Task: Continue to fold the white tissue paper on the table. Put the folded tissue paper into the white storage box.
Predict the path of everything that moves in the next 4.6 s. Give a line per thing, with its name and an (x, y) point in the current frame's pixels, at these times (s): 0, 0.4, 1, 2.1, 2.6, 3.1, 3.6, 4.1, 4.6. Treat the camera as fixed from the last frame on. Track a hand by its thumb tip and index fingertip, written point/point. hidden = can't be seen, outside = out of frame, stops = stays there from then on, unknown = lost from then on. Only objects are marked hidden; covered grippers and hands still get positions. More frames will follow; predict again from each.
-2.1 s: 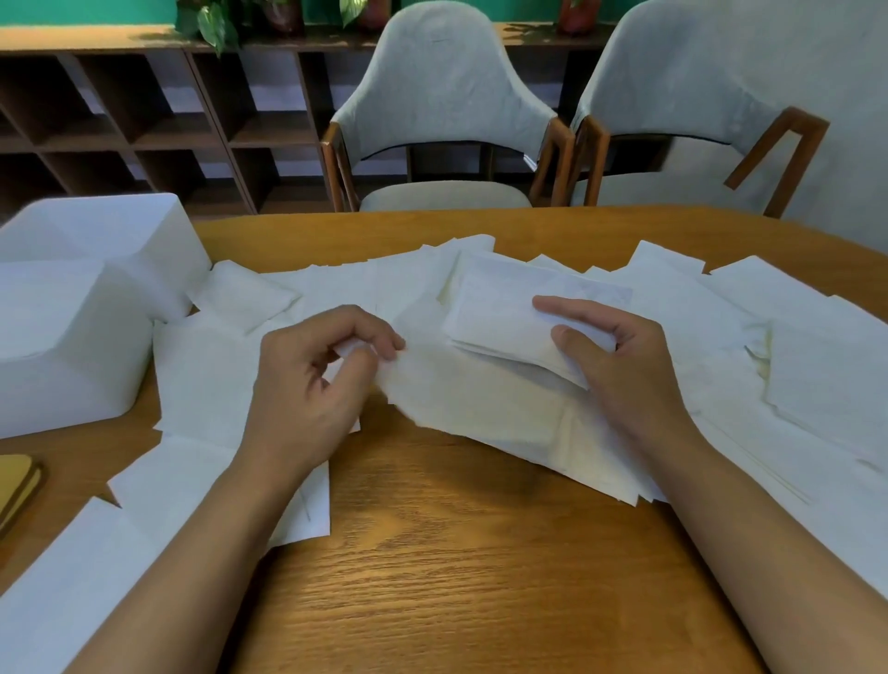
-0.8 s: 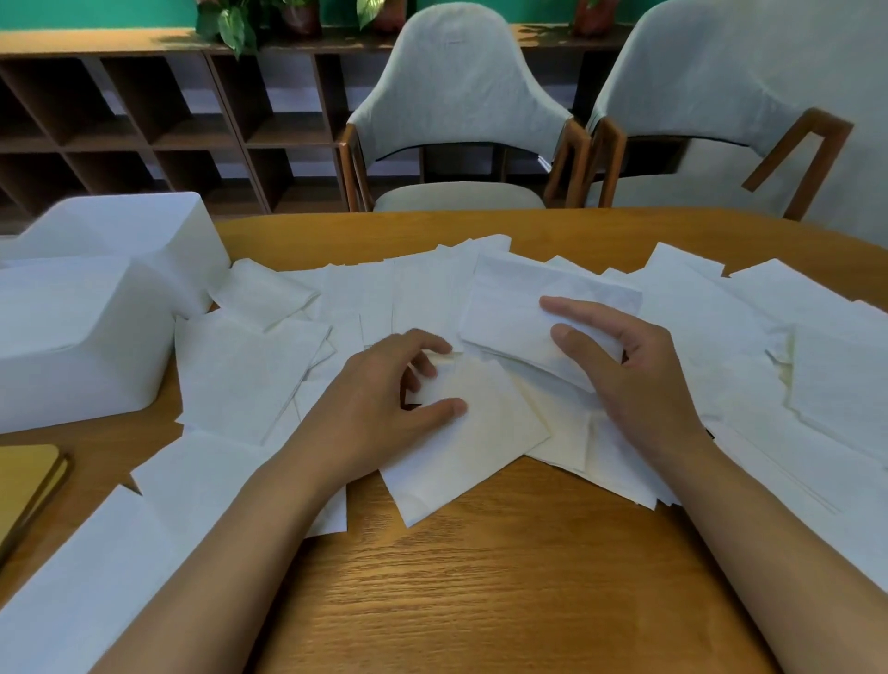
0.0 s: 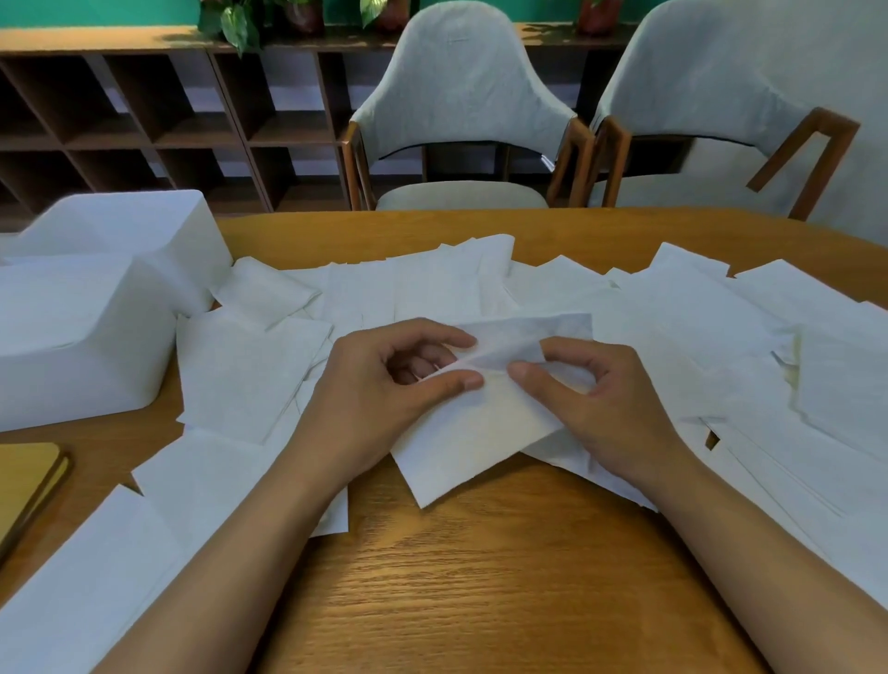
stack of folded white tissues: (534, 338) (516, 355) (484, 409) (486, 374) (338, 298) outside outside (10, 312) (43, 321)
left hand: (473, 377)/(471, 345) (477, 373)/(472, 347) (470, 367)/(473, 349) (431, 319)/(420, 277) (305, 290)/(311, 225) outside outside outside (1, 353)/(31, 298)
right hand: (521, 369)/(518, 347) (482, 407)/(519, 283) (490, 392)/(511, 292) (520, 365)/(505, 326) (397, 315)/(392, 259) (62, 289)/(91, 221) (33, 306)/(61, 259) (54, 314)/(81, 273) (68, 332)/(103, 293)

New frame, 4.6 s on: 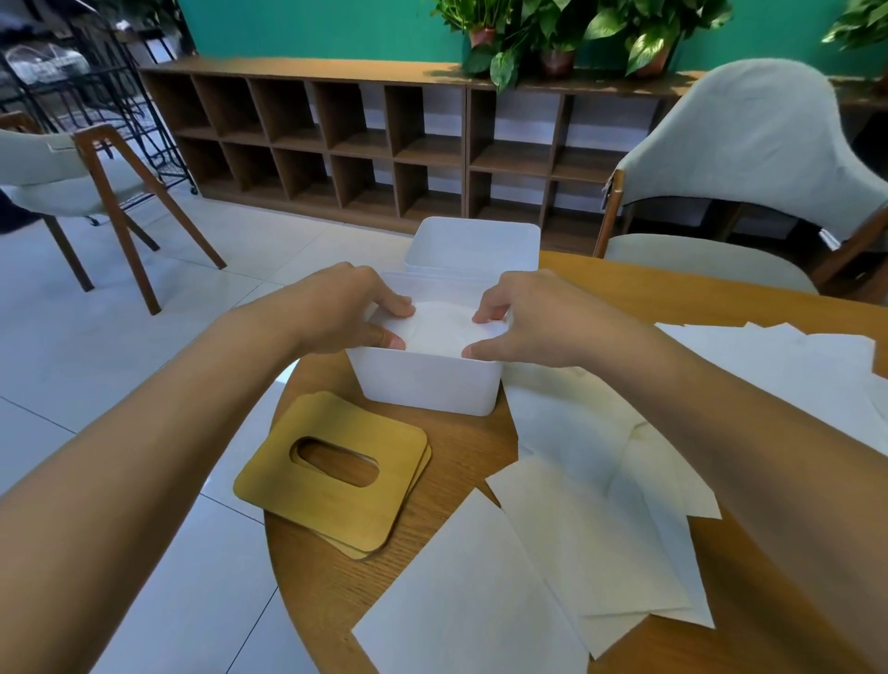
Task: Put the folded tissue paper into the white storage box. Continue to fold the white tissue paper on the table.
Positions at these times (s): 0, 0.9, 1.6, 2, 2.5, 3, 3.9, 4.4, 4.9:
stack of folded white tissues: hidden hidden (657, 480) (703, 495) (741, 480) (750, 476) (801, 474) (858, 547) (791, 527)
white tissue sheet: hidden hidden hidden (693, 578) (693, 578) (693, 578) (722, 576) (789, 529) (781, 546)
left hand: (392, 342)/(409, 301) (586, 462)/(589, 430) (662, 498)/(646, 485) (701, 471)/(709, 483) (677, 409)/(689, 398) (665, 406)/(675, 396) (717, 532)/(722, 535) (748, 474)/(749, 470) (759, 496)/(750, 441)
right hand: (463, 344)/(473, 313) (624, 451)/(615, 412) (721, 564)/(697, 503) (733, 506)/(739, 443) (784, 484)/(838, 411) (789, 493)/(775, 455) (838, 492)/(821, 451) (821, 494)/(817, 509) (778, 516)/(824, 431)

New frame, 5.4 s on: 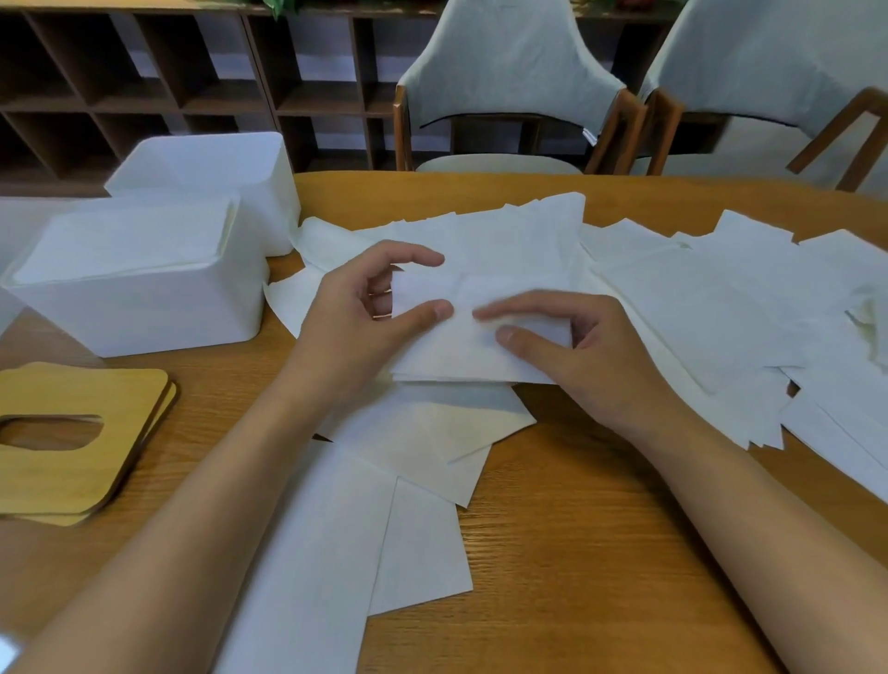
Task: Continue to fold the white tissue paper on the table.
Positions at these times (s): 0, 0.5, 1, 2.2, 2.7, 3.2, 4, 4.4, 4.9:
stack of folded white tissues: (479, 329) (519, 308) (548, 325) (492, 344) (495, 323) (499, 328) (500, 336) (473, 350) (480, 333)
white tissue sheet: (465, 417) (480, 413) (494, 358) (491, 344) hidden hidden hidden hidden hidden
white tissue sheet: (430, 466) (430, 466) (430, 466) (430, 466) (430, 466) (425, 445) (467, 367) (465, 354) hidden
left hand: (448, 301)/(439, 260) (461, 379)/(510, 362) (485, 336)/(483, 334) (472, 307)/(469, 270) (445, 330)/(421, 279) (457, 409)/(452, 396) (463, 333)/(454, 291) (460, 313)/(461, 287) (452, 300)/(455, 268)
right hand: (502, 327)/(482, 295) (546, 305)/(524, 279) (561, 266)/(512, 300) (506, 315)/(533, 225) (526, 320)/(502, 299) (521, 324)/(497, 310) (474, 350)/(499, 256) (474, 347)/(498, 252) (498, 320)/(536, 217)

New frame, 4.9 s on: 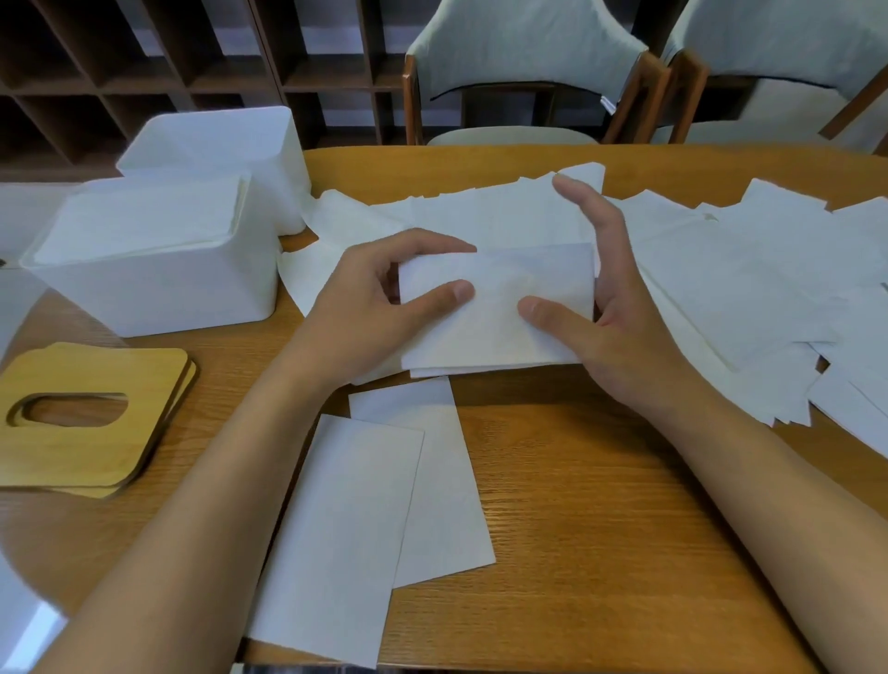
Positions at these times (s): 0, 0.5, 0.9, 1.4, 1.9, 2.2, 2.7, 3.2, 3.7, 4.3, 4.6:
stack of folded white tissues: (497, 308) (511, 300) (518, 298) (547, 291) (507, 298) (511, 293) (523, 300) (517, 308) (547, 292) (514, 307) (527, 288)
white tissue sheet: (444, 475) (444, 475) (454, 476) (505, 309) (508, 290) hidden hidden hidden hidden hidden hidden
white tissue sheet: (341, 535) (341, 535) (341, 535) (341, 535) (341, 535) (341, 535) (341, 535) (446, 484) (519, 307) (518, 286) hidden
left hand: (468, 275)/(470, 242) (434, 344)/(446, 317) (461, 399)/(463, 391) (458, 259)/(466, 247) (457, 243)/(454, 231) (467, 246)/(450, 202) (466, 385)/(468, 338) (465, 403)/(461, 392) (484, 269)/(483, 240) (484, 264)/(474, 229) (480, 267)/(463, 201)
right hand: (515, 295)/(556, 186) (544, 297)/(523, 267) (547, 295)/(527, 263) (566, 255)/(521, 259) (520, 281)/(565, 197) (538, 276)/(581, 181) (551, 293)/(528, 264) (543, 295)/(521, 272) (542, 284)/(537, 273) (531, 287)/(573, 192) (552, 266)/(600, 168)

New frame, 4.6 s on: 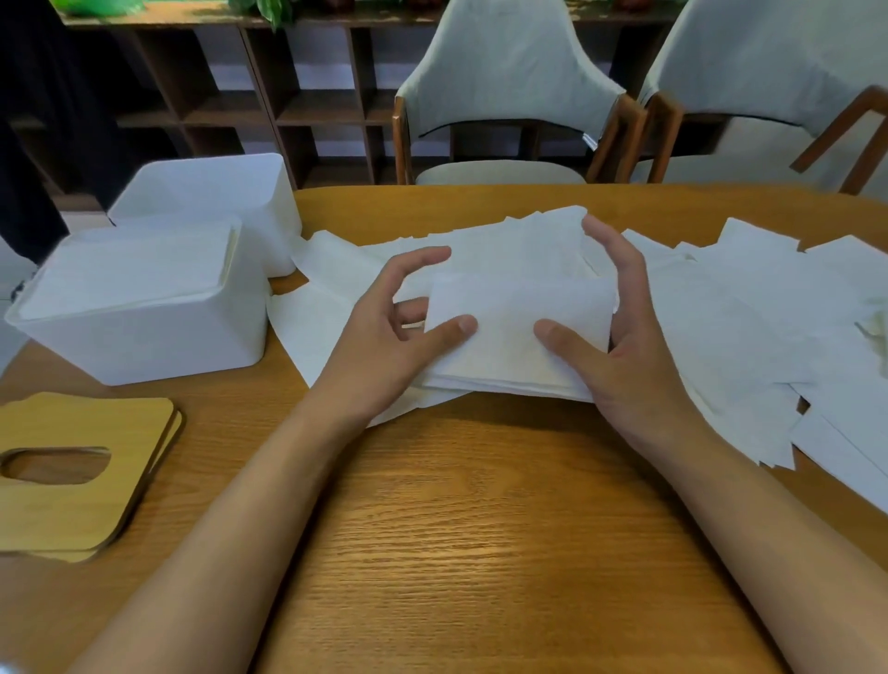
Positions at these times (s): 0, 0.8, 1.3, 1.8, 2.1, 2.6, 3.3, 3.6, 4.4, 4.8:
stack of folded white tissues: (513, 338) (540, 322) (533, 325) (524, 340) (544, 356) (561, 367) (523, 365) (504, 364) (521, 334) (532, 329)
creased white tissue sheet: (333, 261) (333, 261) (334, 280) (422, 316) (503, 344) (499, 358) (510, 352) (503, 354) hidden hidden
white tissue sheet: hidden hidden hidden hidden hidden hidden hidden hidden (409, 361) (397, 346)
left hand: (467, 317)/(450, 252) (436, 329)/(420, 303) (383, 317)/(375, 292) (417, 309)/(413, 312) (512, 361)/(506, 354) (467, 325)/(467, 301) (486, 324)/(483, 307) (489, 326)/(482, 302) (449, 332)/(429, 274) (428, 353)/(415, 330)
right hand: (537, 317)/(580, 224) (570, 317)/(555, 282) (561, 321)/(546, 286) (551, 303)/(532, 290) (544, 308)/(531, 299) (535, 324)/(522, 320) (517, 352)/(540, 247) (520, 333)/(561, 229) (554, 326)/(533, 292) (563, 324)/(542, 291)

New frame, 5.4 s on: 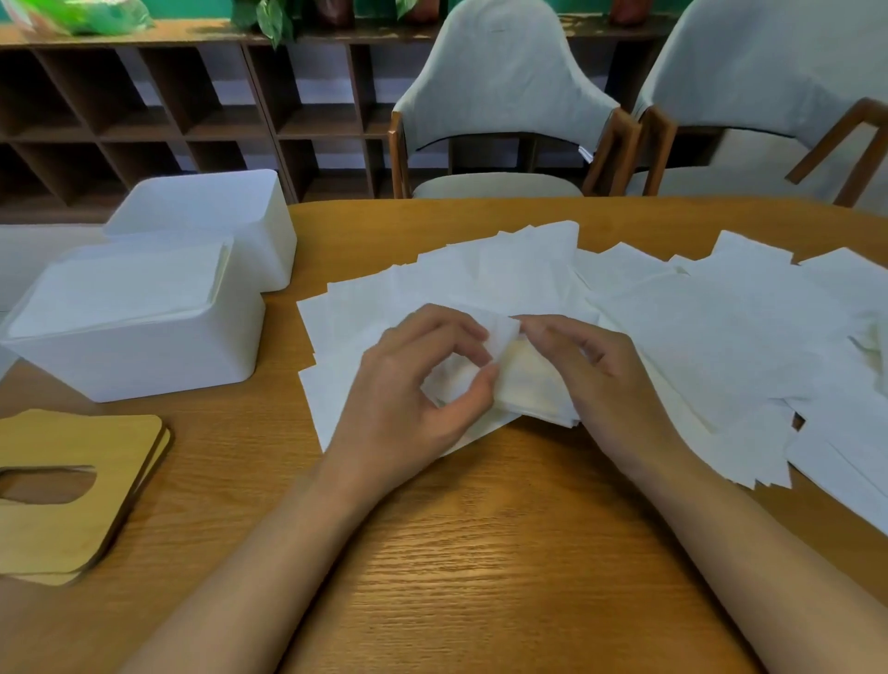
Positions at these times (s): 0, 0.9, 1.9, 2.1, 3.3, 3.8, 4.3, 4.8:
stack of folded white tissues: (530, 372) (551, 379) (498, 387) (498, 386) (496, 369) (511, 357) stops
white tissue sheet: (472, 354) (481, 382) (491, 377) (494, 381) hidden hidden hidden hidden
white tissue sheet: hidden (380, 478) (380, 478) (380, 478) (380, 478) (384, 465) (381, 453) (423, 429)
left hand: (491, 368)/(484, 365) (445, 334)/(449, 326) (459, 328)/(459, 317) (479, 359)/(476, 336) (450, 344)/(446, 284) (420, 409)/(427, 376) (411, 396)/(421, 356) (421, 346)/(422, 345)
right hand: (530, 322)/(510, 318) (512, 351)/(524, 269) (514, 352)/(523, 304) (515, 350)/(520, 309) (521, 357)/(502, 327) (536, 344)/(519, 320) (537, 347)/(516, 323) (527, 344)/(511, 324)

